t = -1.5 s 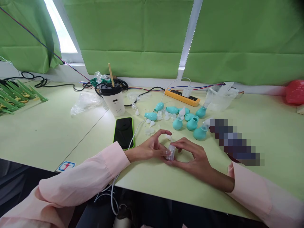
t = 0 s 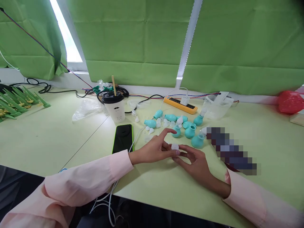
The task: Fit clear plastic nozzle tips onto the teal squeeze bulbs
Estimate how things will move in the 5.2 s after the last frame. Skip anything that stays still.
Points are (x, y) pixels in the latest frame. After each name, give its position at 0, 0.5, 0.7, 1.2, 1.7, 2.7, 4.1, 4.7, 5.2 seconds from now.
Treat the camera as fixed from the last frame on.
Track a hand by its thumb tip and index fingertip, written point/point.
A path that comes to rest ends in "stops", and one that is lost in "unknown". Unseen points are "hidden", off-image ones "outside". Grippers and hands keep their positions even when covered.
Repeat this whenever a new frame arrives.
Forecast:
teal squeeze bulb: (171, 118) (171, 118) (172, 118) (171, 109) (165, 146) (162, 158) (170, 154) (188, 158) (190, 157)
clear plastic connector: (175, 149) (172, 148) (172, 147) (173, 148) (184, 158) (176, 161) (183, 145) (179, 149) (178, 152)
left hand: (180, 154)/(178, 136) (168, 116)/(172, 107) (170, 120)/(172, 114) (171, 111)/(170, 103) (165, 148)/(168, 140) (172, 169)/(172, 159) (171, 167)/(178, 145) (163, 148)/(169, 140) (168, 143)/(168, 141)
right hand: (175, 158)/(173, 148) (173, 155)/(173, 142) (174, 154)/(172, 144) (175, 154)/(172, 145) (184, 161)/(181, 153) (181, 167)/(173, 162) (179, 151)/(177, 147) (181, 153)/(179, 148) (179, 157)/(177, 153)

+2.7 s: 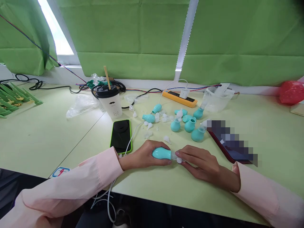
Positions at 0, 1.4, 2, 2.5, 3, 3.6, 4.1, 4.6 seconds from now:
teal squeeze bulb: (161, 154) (170, 150) (189, 153) (191, 152) (190, 155) stops
clear plastic connector: (176, 156) (183, 140) (179, 143) (178, 146) (177, 149) (176, 153) (176, 155) (176, 152)
translucent nozzle tip: (167, 139) (167, 139) (167, 139) (170, 138) (170, 145) (169, 150) (170, 154) (171, 149)
left hand: (172, 164)/(172, 153) (171, 162)/(178, 140) (162, 142)/(168, 134) (167, 137)/(167, 135) (169, 146)/(169, 141) (168, 154)/(168, 153) (170, 157)/(171, 160) (169, 152)/(169, 149)
right hand: (182, 162)/(173, 157) (179, 145)/(177, 142) (181, 147)/(178, 143) (179, 151)/(177, 147) (178, 155)/(176, 148) (179, 159)/(173, 151) (177, 159)/(174, 155) (177, 157)/(173, 158)

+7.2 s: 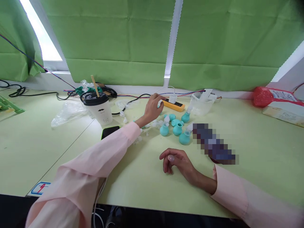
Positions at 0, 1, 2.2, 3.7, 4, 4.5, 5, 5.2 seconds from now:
clear plastic connector: (155, 124) (157, 141) (165, 150) stops
left hand: (161, 102)/(166, 99) (157, 136)/(151, 140) (146, 133)/(149, 133) (141, 138)/(143, 138) (151, 141)/(152, 138) (161, 155)/(160, 152) (161, 155)/(162, 153) (160, 155)/(163, 153)
right hand: (167, 156)/(161, 160) (163, 154)/(164, 141) (167, 148)/(165, 144) (167, 148)/(166, 144) (167, 147)/(166, 142) (167, 152)/(165, 146) stops

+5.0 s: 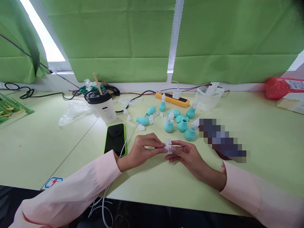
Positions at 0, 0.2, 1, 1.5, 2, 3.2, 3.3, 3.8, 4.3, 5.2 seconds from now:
teal squeeze bulb: (143, 120) (143, 120) (143, 120) (143, 120) (143, 120) (143, 120) (143, 120) (142, 118) (161, 150) (161, 147)
clear plastic connector: (169, 148) (169, 148) (170, 148) (170, 148) (170, 147) (170, 147) (169, 147) (171, 148) (174, 151) (181, 151)
left hand: (166, 152)/(167, 150) (165, 152)/(168, 150) (164, 152)/(170, 150) (161, 150)/(169, 147) (160, 151)/(174, 142) (149, 126)/(152, 122) (144, 120)/(146, 114) (144, 121)/(144, 114) (159, 159)/(164, 146) (163, 144)/(166, 146)
right hand: (171, 148)/(169, 143) (171, 148)/(170, 144) (173, 146)/(168, 138) (172, 147)/(174, 144) (172, 147)/(174, 143) (171, 148)/(168, 138) (170, 149)/(168, 141) (171, 147)/(167, 142) (171, 155)/(174, 149) (181, 157)/(178, 147)

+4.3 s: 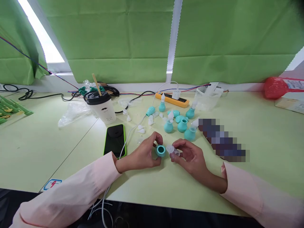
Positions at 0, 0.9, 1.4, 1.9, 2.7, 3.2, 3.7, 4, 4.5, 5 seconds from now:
teal squeeze bulb: (161, 151) (162, 149) (161, 149) (161, 150) (158, 157) (158, 158) (165, 158) (178, 156) (185, 153) (187, 157)
clear plastic connector: (174, 151) (181, 151) (176, 156) (177, 155) (176, 158) (175, 160) (183, 153) (185, 143) (175, 148) (170, 153)
translucent nozzle tip: (142, 130) (142, 130) (142, 130) (142, 130) (142, 130) (142, 130) (142, 130) (140, 129) (139, 127) (159, 151)
left hand: (159, 159)/(164, 146) (163, 145)/(166, 146) (164, 152)/(165, 148) (165, 154)/(164, 147) (169, 166)/(168, 155) (170, 168)/(169, 153) (169, 168)/(169, 154) (147, 129)/(150, 127) (146, 128)/(145, 125) (160, 152)/(165, 148)
right hand: (171, 155)/(174, 149) (181, 157)/(178, 147) (182, 162)/(172, 159) (176, 160)/(174, 151) (173, 164)/(171, 159) (172, 162)/(167, 157) (174, 160)/(173, 154) (180, 151)/(179, 146) (175, 154)/(174, 147) (176, 160)/(176, 151)

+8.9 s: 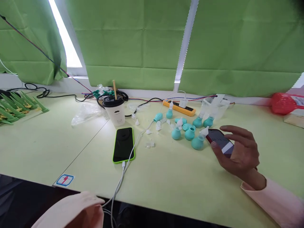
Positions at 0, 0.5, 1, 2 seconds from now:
clear plastic connector: (150, 144) (150, 144) (150, 144) (178, 154)
right hand: (210, 142)/(223, 138) (208, 148)/(219, 141) (197, 158)/(197, 153) (185, 163)/(184, 148)

